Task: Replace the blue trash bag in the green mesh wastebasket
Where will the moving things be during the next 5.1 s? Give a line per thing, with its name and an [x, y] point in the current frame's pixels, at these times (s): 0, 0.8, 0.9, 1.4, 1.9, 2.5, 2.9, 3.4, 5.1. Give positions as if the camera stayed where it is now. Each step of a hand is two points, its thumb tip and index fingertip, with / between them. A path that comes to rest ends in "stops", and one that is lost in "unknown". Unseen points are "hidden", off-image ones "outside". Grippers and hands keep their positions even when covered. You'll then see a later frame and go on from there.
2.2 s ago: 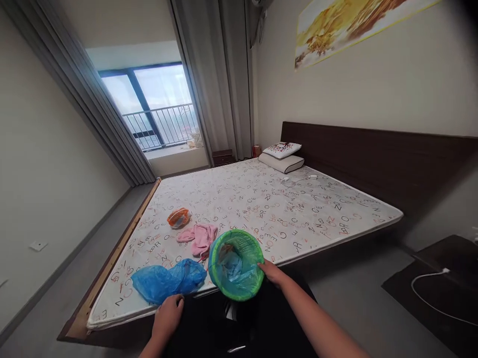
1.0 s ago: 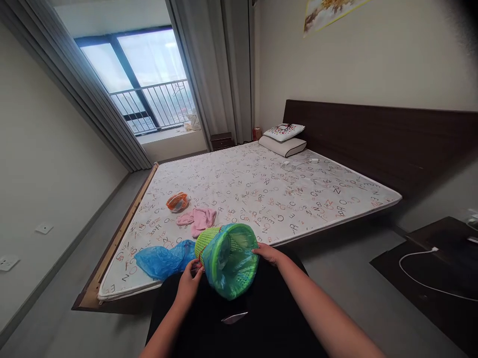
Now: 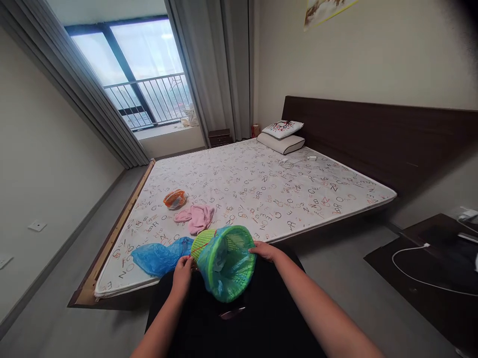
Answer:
green mesh wastebasket: [223, 261] [222, 248] [221, 247] [205, 253] [200, 254] [199, 253] [200, 254] [202, 247] [202, 234]
filled blue drawstring trash bag: [227, 263] [223, 249] [221, 247] [203, 253] [192, 257] [190, 255] [190, 255] [192, 248] [199, 234]
left hand: [195, 256]/[192, 260] [216, 266]/[217, 255] [212, 265]/[214, 258] [215, 259]/[213, 251] [208, 277]/[212, 262] [203, 273]/[210, 264] [212, 278]/[212, 268] [208, 264]/[209, 266] unknown
right hand: [247, 251]/[243, 249] [242, 242]/[240, 242] [242, 245]/[241, 246] [226, 254]/[229, 259] [224, 255]/[224, 251] [218, 249]/[222, 250] [216, 247]/[218, 249] [217, 253]/[218, 253] [216, 241]/[212, 236]

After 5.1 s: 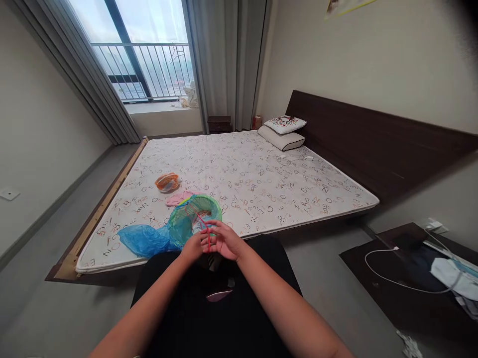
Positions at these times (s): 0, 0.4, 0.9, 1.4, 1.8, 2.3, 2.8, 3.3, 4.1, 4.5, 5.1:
filled blue drawstring trash bag: [194, 220] [200, 215] [198, 215] [199, 221] [202, 222] [206, 221] [204, 222] [204, 220] [203, 221] [205, 218] [201, 220]
right hand: [212, 227]/[207, 223] [232, 205]/[234, 198] [214, 196]/[211, 190] [196, 199]/[190, 201] [200, 184]/[198, 185] [204, 180]/[203, 181] [198, 186]/[195, 187] [207, 195]/[198, 179] [211, 210]/[212, 212] [202, 231]/[204, 234] [200, 225]/[194, 211]

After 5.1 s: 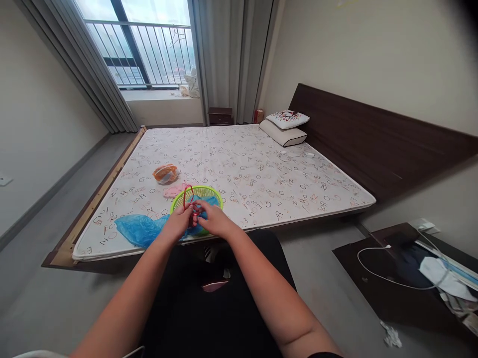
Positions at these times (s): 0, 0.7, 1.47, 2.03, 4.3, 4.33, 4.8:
green mesh wastebasket: [197, 209] [197, 209] [197, 209] [185, 214] [170, 229] [170, 228] [172, 222]
filled blue drawstring trash bag: [199, 213] [197, 211] [198, 212] [195, 204] [121, 203] stops
pink cloth: [174, 191] [174, 191] [174, 191] [174, 191] [174, 205] [174, 202] [166, 160]
right hand: [198, 217]/[193, 203] [198, 203]/[193, 211] [203, 220]/[206, 199] [186, 179]/[181, 182] [165, 219]/[166, 214] unknown

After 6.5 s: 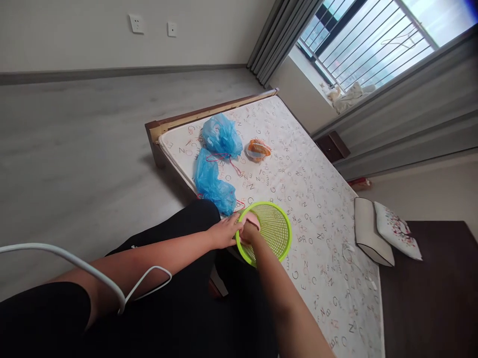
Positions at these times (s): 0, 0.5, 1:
green mesh wastebasket: [264, 234] [262, 266] [260, 256]
left hand: [236, 242]/[242, 233] [234, 249]/[251, 240] [239, 243]/[242, 229]

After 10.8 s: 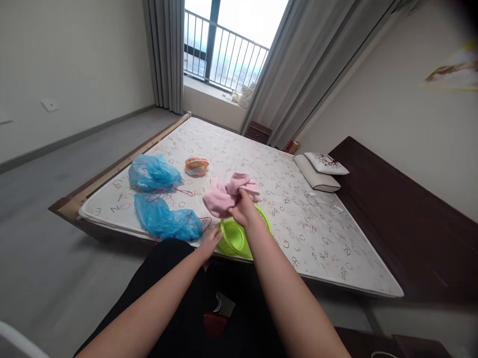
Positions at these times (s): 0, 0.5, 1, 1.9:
empty blue drawstring trash bag: [166, 220] [166, 220] [165, 218] [194, 233]
pink cloth: [229, 194] [200, 206] stops
left hand: [224, 232]/[225, 222] [201, 235]/[204, 231] [202, 233]/[197, 232] [198, 211]/[191, 196]
right hand: [236, 189]/[231, 187] [247, 229]/[247, 225] [288, 307]/[284, 302] [263, 288]/[255, 286]

